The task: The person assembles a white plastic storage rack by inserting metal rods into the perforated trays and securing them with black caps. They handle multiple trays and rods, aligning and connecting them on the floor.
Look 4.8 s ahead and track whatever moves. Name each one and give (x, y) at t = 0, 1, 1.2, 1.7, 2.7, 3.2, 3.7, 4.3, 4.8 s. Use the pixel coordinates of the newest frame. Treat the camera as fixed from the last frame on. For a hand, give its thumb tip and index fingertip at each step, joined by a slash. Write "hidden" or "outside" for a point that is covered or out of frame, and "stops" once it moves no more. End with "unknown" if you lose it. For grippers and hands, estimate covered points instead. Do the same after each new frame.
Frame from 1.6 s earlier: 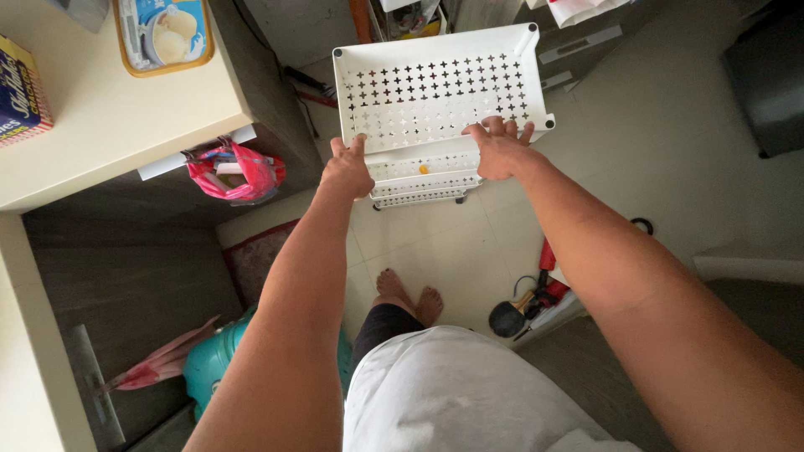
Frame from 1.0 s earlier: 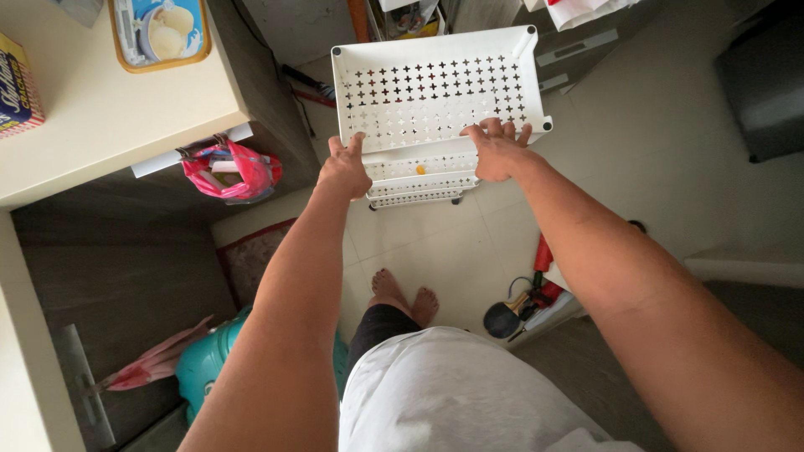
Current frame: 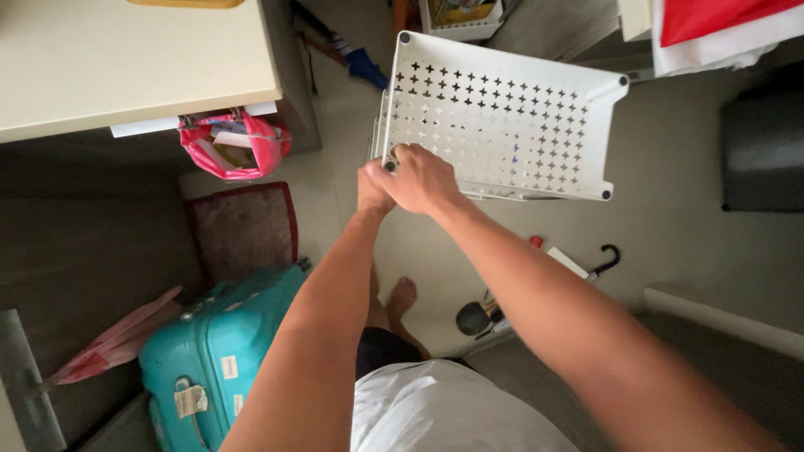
white perforated plastic tray: (500, 119) (513, 156) (520, 171) (537, 175) (521, 183) (496, 173) (509, 148) (481, 159) (481, 142)
white tiered storage rack: (452, 169) (387, 178) (391, 193) (423, 225) (414, 208) (385, 185) (434, 199) (393, 193) (384, 186)
left hand: (405, 173)/(395, 174) (434, 228)/(431, 223) (446, 251)/(446, 245) (431, 200)/(427, 181) (426, 149)/(431, 145) (380, 145)/(364, 143) (475, 301)/(462, 266) (441, 252)/(434, 241) (423, 245)/(421, 238)
right hand: (377, 169)/(404, 163) (416, 225)/(429, 232) (443, 253)/(460, 260) (418, 196)/(429, 176) (411, 140)/(422, 122) (565, 233)/(583, 220) (497, 239)/(502, 227) (425, 276)/(413, 261) (420, 268)/(414, 257)

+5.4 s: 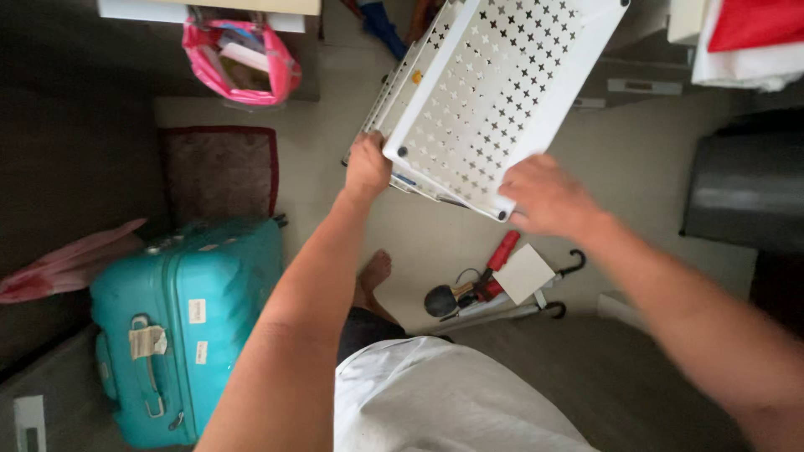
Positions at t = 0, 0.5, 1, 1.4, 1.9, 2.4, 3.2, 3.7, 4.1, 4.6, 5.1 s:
white perforated plastic tray: (502, 94) (547, 130) (542, 129) (544, 115) (515, 180) (508, 165) (549, 154) (531, 165) (535, 175) (572, 185) (540, 216)
white tiered storage rack: (396, 113) (407, 126) (434, 184) (435, 189) (421, 189) (483, 178) (571, 216) (586, 218) (596, 221) (526, 198) (536, 242)
left hand: (383, 145)/(380, 145) (396, 178)/(398, 148) (435, 146)/(430, 140) (425, 130)/(424, 118) (407, 124)/(405, 115) (417, 167)/(422, 145) (555, 273)/(554, 264) (544, 274)/(548, 255) (551, 282)/(554, 264) (608, 285)/(603, 274) (625, 235)/(592, 205)
right hand: (511, 216)/(504, 198) (418, 188)/(431, 165) (415, 142)/(416, 142) (420, 150)/(407, 139) (458, 128)/(467, 86) (590, 262)/(579, 263) (570, 233)/(535, 226) (593, 235)/(551, 233) (599, 243)/(568, 237) (529, 232)/(518, 231) (553, 217)/(537, 209)

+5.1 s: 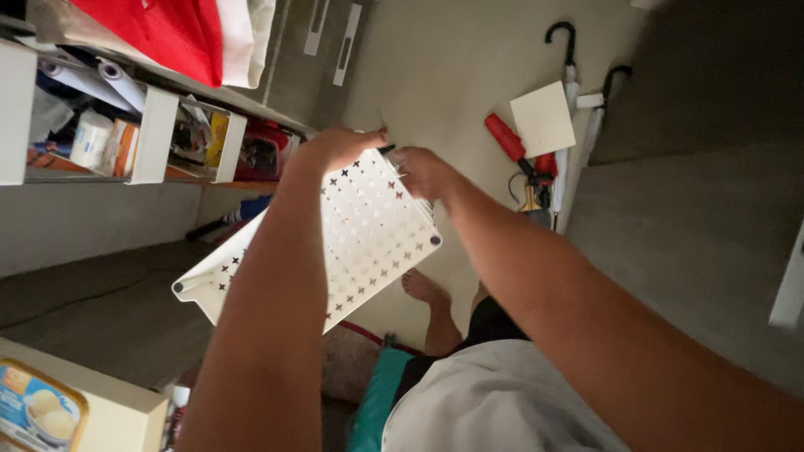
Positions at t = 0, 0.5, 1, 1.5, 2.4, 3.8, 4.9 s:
white perforated plastic tray: (337, 239) (338, 287) (346, 308) (323, 274) (351, 296) (226, 329) (259, 342)
white tiered storage rack: (402, 201) (398, 225) (399, 182) (378, 194) (330, 194) (285, 278) (283, 402)
left hand: (385, 141)/(359, 151) (380, 200)/(385, 199) (364, 213)/(374, 212) (341, 173)/(351, 168) (374, 216)/(354, 193) (320, 345)/(301, 306) (356, 364)/(349, 357)
right hand: (399, 152)/(390, 164) (366, 168)/(355, 178) (365, 169)/(354, 181) (372, 183)/(374, 191) (354, 170)/(360, 173) (339, 292)/(325, 277) (334, 353)/(320, 347)

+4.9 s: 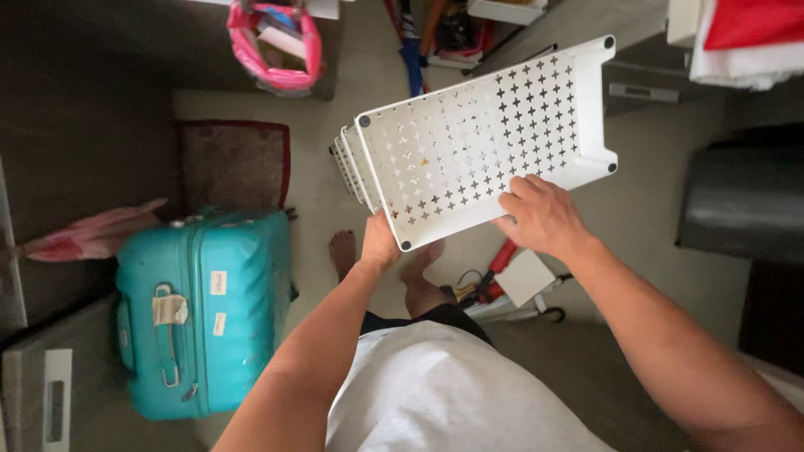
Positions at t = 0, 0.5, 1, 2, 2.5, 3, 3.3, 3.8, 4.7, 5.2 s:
white perforated plastic tray: (484, 141) (445, 130) (459, 139) (556, 103) (558, 178) (596, 155) (610, 135) (575, 107) (558, 151) (577, 148)
white tiered storage rack: (357, 163) (326, 179) (324, 175) (490, 193) (481, 212) (499, 186) (500, 165) (486, 177) (462, 173) (457, 113)
left hand: (406, 227)/(404, 216) (390, 210)/(388, 199) (379, 225)/(374, 210) (423, 125)/(425, 137) (459, 157)/(455, 156) (477, 143)/(468, 134) (481, 143)/(476, 139) (457, 144)/(457, 140) (462, 132)/(456, 129) (483, 127)/(470, 111)
right hand: (498, 221)/(505, 207) (318, 124)/(317, 85) (524, 38)/(538, 17) (686, 146)/(669, 146) (613, 250)/(611, 250) (652, 218)/(650, 218) (695, 197)/(725, 183) (447, 141)/(451, 127) (456, 118)/(467, 105) (625, 137)/(638, 121)

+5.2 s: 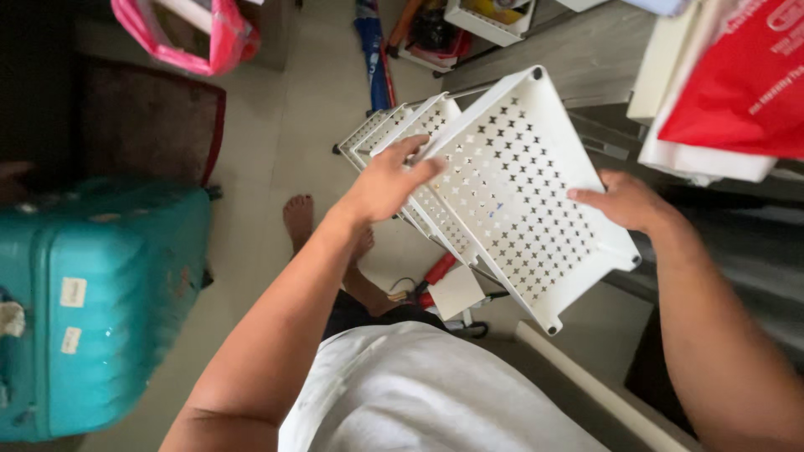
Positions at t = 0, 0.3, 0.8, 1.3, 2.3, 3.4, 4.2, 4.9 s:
white perforated plastic tray: (525, 201) (548, 190) (535, 181) (555, 190) (554, 238) (497, 275) (570, 231) (578, 214)
white tiered storage rack: (402, 141) (431, 186) (480, 201) (459, 118) (473, 142) (532, 131) (478, 122) (562, 180)
metal rod: hidden hidden hidden hidden (515, 99) (557, 73) stops
left hand: (427, 170)/(416, 143) (437, 146)/(435, 119) (448, 136)/(457, 115) (468, 168)/(458, 133) (515, 110)/(509, 101) (507, 148)/(494, 152) (492, 162)/(491, 156) (488, 183)/(467, 183)
right hand: (575, 193)/(589, 174) (609, 198)/(608, 180) (591, 176)/(598, 175) (597, 180)/(606, 153) (568, 118)/(550, 128) (559, 252)/(548, 239) (521, 159)/(523, 157) (582, 276)/(633, 285)

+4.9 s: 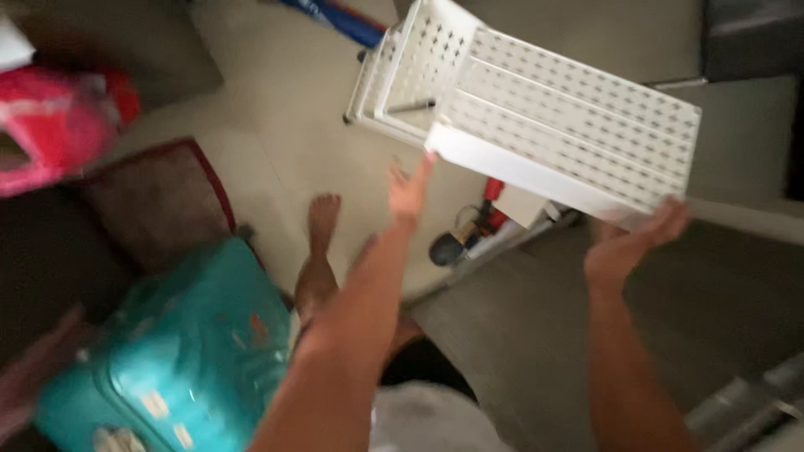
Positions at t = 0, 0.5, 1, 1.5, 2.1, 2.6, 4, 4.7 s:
white perforated plastic tray: (565, 126) (544, 123) (580, 328) (495, 209) (418, 213) stops
white tiered storage rack: (421, 69) (421, 69) (421, 69) (421, 69) (421, 69) (478, 83) (440, 112) (473, 113)
metal rod: outside outside outside outside outside outside outside (430, 193)
left hand: (432, 152)/(415, 157) (422, 123)/(423, 121) (458, 243)/(456, 244) (415, 223)/(413, 217) (370, 161)/(354, 134) (378, 138)/(381, 129) (391, 50)/(375, 39) (414, 175)/(403, 143)
right hand: (603, 213)/(681, 196) (673, 152)/(657, 150) (630, 413)/(624, 394) (479, 253)/(474, 236) (457, 256)/(457, 243) (429, 115)/(417, 125) outside (401, 183)/(407, 201)

